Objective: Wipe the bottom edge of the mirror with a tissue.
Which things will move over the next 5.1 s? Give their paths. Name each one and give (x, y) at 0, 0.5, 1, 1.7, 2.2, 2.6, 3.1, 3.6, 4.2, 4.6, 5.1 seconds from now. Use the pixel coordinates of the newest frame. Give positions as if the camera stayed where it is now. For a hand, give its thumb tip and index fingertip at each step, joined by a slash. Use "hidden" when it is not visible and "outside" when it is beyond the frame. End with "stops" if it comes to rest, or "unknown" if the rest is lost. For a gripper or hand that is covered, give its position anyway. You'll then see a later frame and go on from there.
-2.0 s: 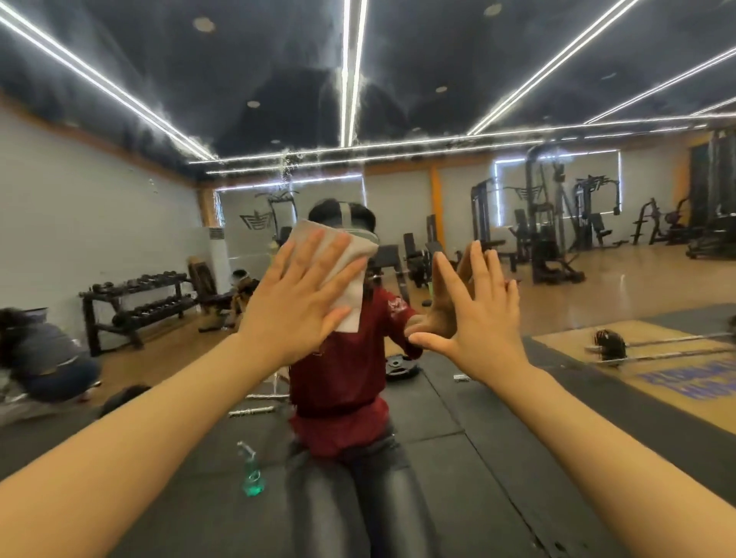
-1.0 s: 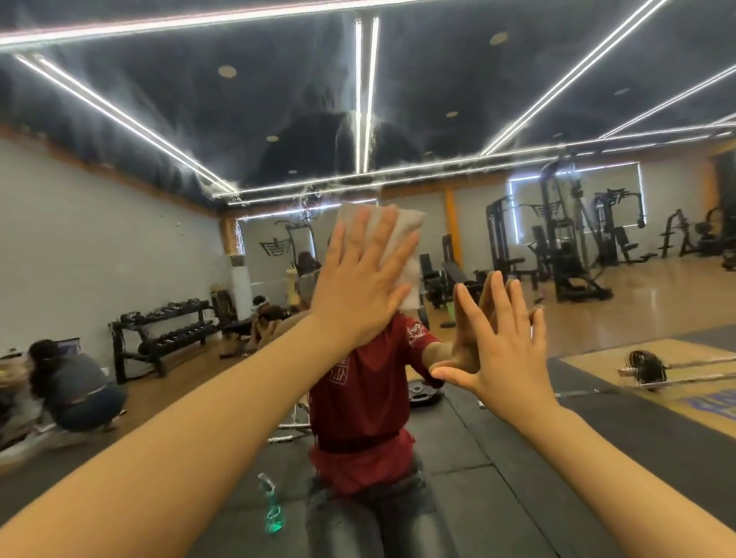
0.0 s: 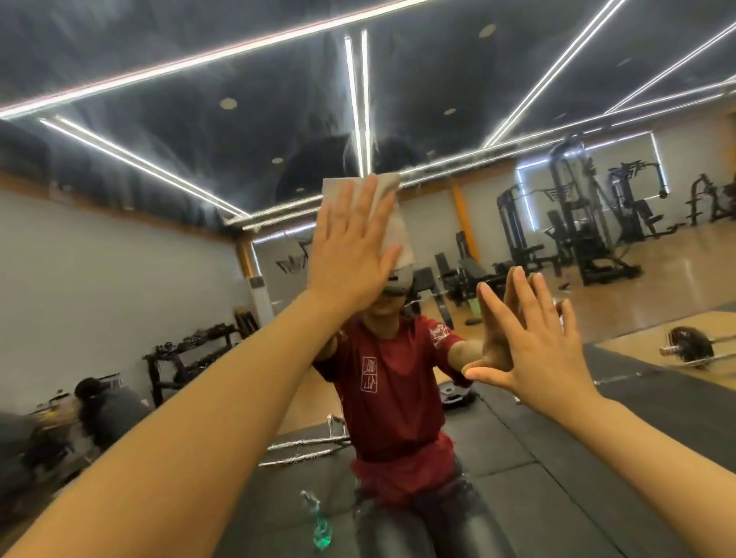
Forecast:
folded white tissue: (365, 225) (317, 264) (333, 232) (345, 304) (375, 339) (344, 383) (259, 409) (213, 281) (254, 257) (168, 266) (137, 299)
left hand: (396, 243)/(384, 185) (348, 279)/(326, 227) (367, 250)/(351, 200) (374, 326)/(364, 274) (403, 362)/(392, 309) (380, 398)/(358, 343) (295, 416)/(268, 363) (253, 287)/(216, 240) (287, 266)/(267, 220) (203, 264)/(160, 230) (171, 295)/(121, 268)
right hand: (461, 366)/(485, 285) (462, 370)/(485, 285) (464, 370)/(486, 286) (465, 371)/(485, 285) (464, 370)/(486, 284) (463, 371)/(485, 285) (458, 373)/(477, 282) (329, 430)/(335, 312) stops

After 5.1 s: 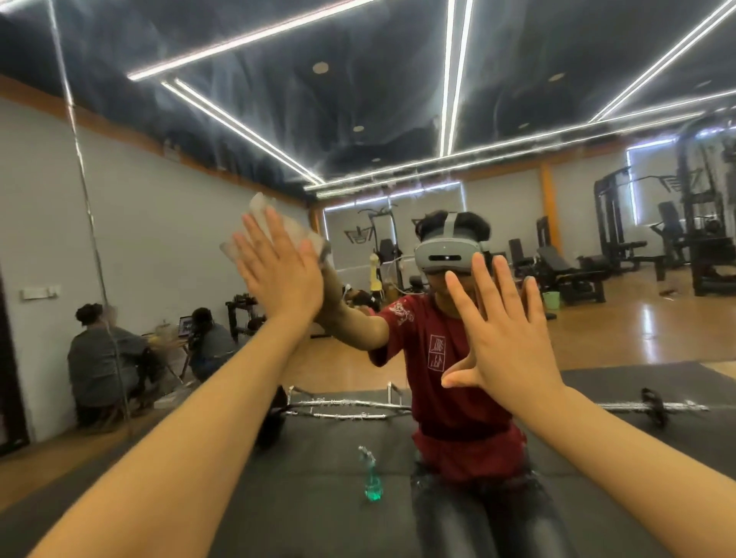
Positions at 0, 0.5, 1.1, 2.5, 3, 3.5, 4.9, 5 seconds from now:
folded white tissue: (274, 242) (261, 302) (284, 339) (317, 414) (282, 419) (243, 403) (199, 350) (182, 309)
left hand: (302, 242)/(263, 212) (278, 298)/(238, 276) (309, 334)/(268, 310) (344, 416)/(304, 385) (313, 418)/(279, 389) (273, 405)/(240, 369) (220, 345)/(188, 317) (201, 309)/(170, 283)
right hand: (439, 394)/(457, 279) (442, 389)/(457, 276) (443, 391)/(457, 275) (443, 388)/(456, 274) (361, 419)/(359, 352) (373, 436)/(360, 358) stops

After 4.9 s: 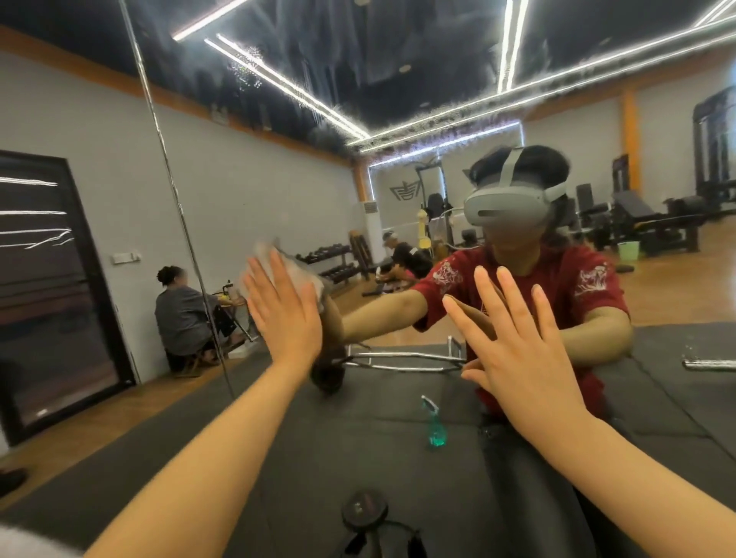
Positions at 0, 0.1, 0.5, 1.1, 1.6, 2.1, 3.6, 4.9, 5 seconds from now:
folded white tissue: (282, 288) (261, 247) (285, 323) (238, 239) (219, 213) (259, 199) (265, 60) (223, 298) (255, 294)
left hand: (302, 282)/(268, 254) (280, 245)/(247, 219) (312, 323)/(279, 291) (250, 222)/(211, 214) (233, 194)/(195, 183) (279, 189)/(238, 165) (289, 56)/(254, 6) (235, 278)/(202, 278) (273, 278)/(234, 265)
right hand: (466, 376)/(456, 290) (467, 377)/(457, 292) (464, 380)/(454, 291) (465, 384)/(456, 293) (466, 386)/(456, 295) (445, 361)/(446, 284) (397, 266)/(403, 177) (393, 262)/(397, 173) (395, 262)/(397, 174)

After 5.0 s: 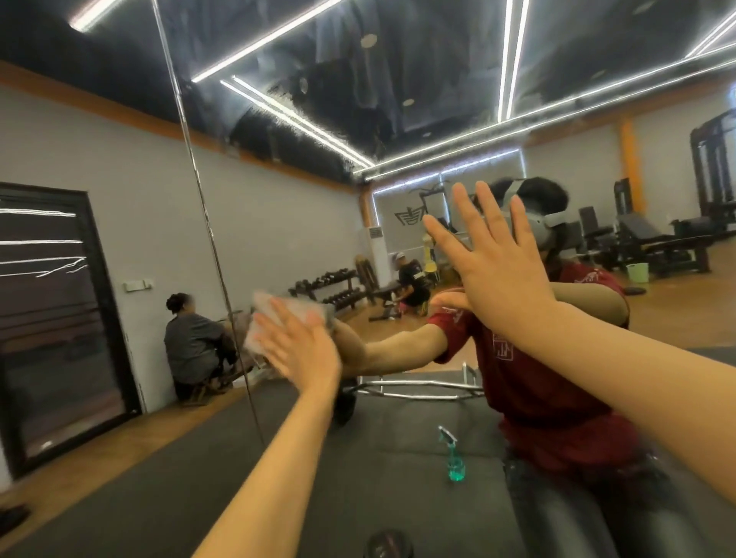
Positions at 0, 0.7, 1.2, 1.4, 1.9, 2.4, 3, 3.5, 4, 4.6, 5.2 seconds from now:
folded white tissue: (287, 329) (348, 386) (309, 433) (318, 443) (302, 478) (313, 464) (294, 472) (314, 494) (349, 520) (369, 463) (396, 427)
left hand: (305, 312)/(266, 300) (379, 388)/(342, 359) (326, 422)/(288, 412) (337, 434)/(301, 417) (315, 470)/(281, 460) (331, 453)/(290, 440) (311, 466)/(277, 451) (336, 490)/(299, 468) (374, 519)/(339, 486) (404, 476)/(379, 430) (431, 434)/(395, 389)
right hand: (431, 297)/(433, 212) (454, 407)/(453, 336) (463, 414)/(461, 339) (462, 414)/(459, 341) (459, 416)/(459, 342) (488, 507)/(491, 435) (506, 525)/(500, 451) (505, 523)/(501, 451) stops

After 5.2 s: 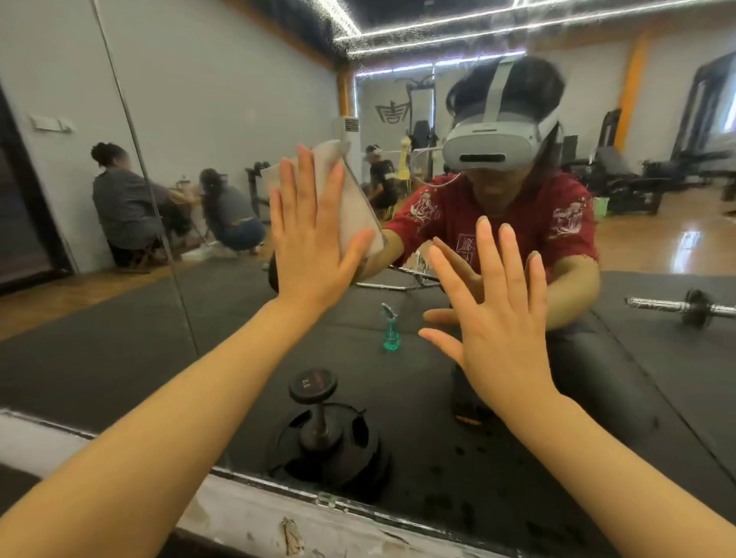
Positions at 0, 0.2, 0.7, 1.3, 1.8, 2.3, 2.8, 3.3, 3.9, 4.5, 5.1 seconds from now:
folded white tissue: (323, 207) (347, 271) (354, 208) (448, 248) (455, 209) (438, 177) (348, 308) (346, 344) (453, 347) (450, 354) (453, 358)
left hand: (365, 218)/(329, 164) (381, 294)/(379, 242) (394, 217)/(365, 163) (493, 272)/(495, 213) (498, 226)/(482, 162) (489, 194)/(466, 130) (384, 315)/(351, 272) (384, 356)/(363, 305) (473, 377)/(484, 319) (443, 380)/(458, 330) (489, 361)/(464, 318)
right hand: (426, 324)/(443, 243) (451, 319)/(475, 243) (503, 310)/(546, 248) (538, 309)/(560, 250) (538, 308)/(559, 251) (579, 309)/(607, 249) (578, 307)/(607, 249) (578, 307)/(607, 251) (586, 334)/(609, 271) (510, 407)/(489, 369) (636, 354)/(696, 281)

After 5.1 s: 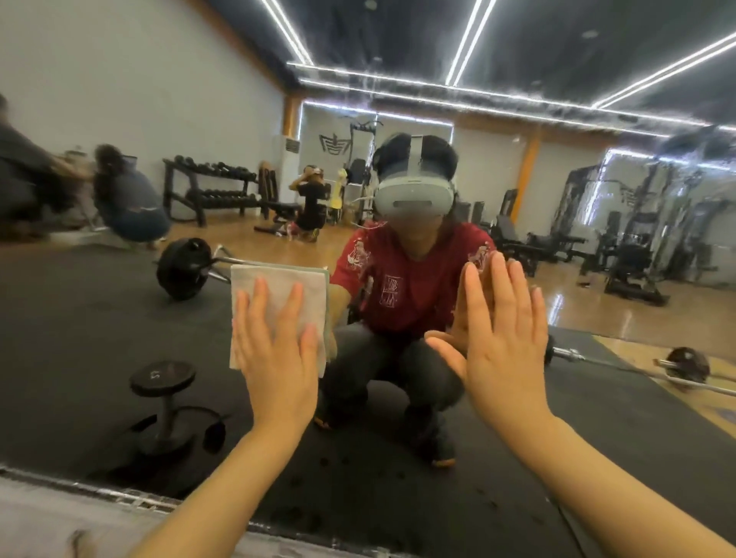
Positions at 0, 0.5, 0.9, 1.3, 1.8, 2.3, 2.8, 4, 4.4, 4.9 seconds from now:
folded white tissue: (278, 319) (352, 307) (384, 311) (356, 168) (386, 117) (485, 129) (422, 289) (410, 258) (421, 318) (315, 327)
left hand: (312, 324)/(297, 283) (370, 328)/(376, 269) (397, 328)/(425, 290) (389, 174)/(361, 105) (424, 129)/(408, 54) (512, 153)/(526, 90) (430, 316)/(460, 269) (436, 279)/(432, 219) (442, 343)/(445, 283) (348, 331)/(311, 287)
right hand: (433, 326)/(479, 267) (480, 320)/(507, 261) (522, 313)/(558, 261) (524, 315)/(554, 262) (540, 316)/(580, 259) (563, 317)/(606, 263) (567, 319)/(604, 267) (568, 324)/(603, 269) (561, 321)/(601, 268) (562, 320)/(602, 270)

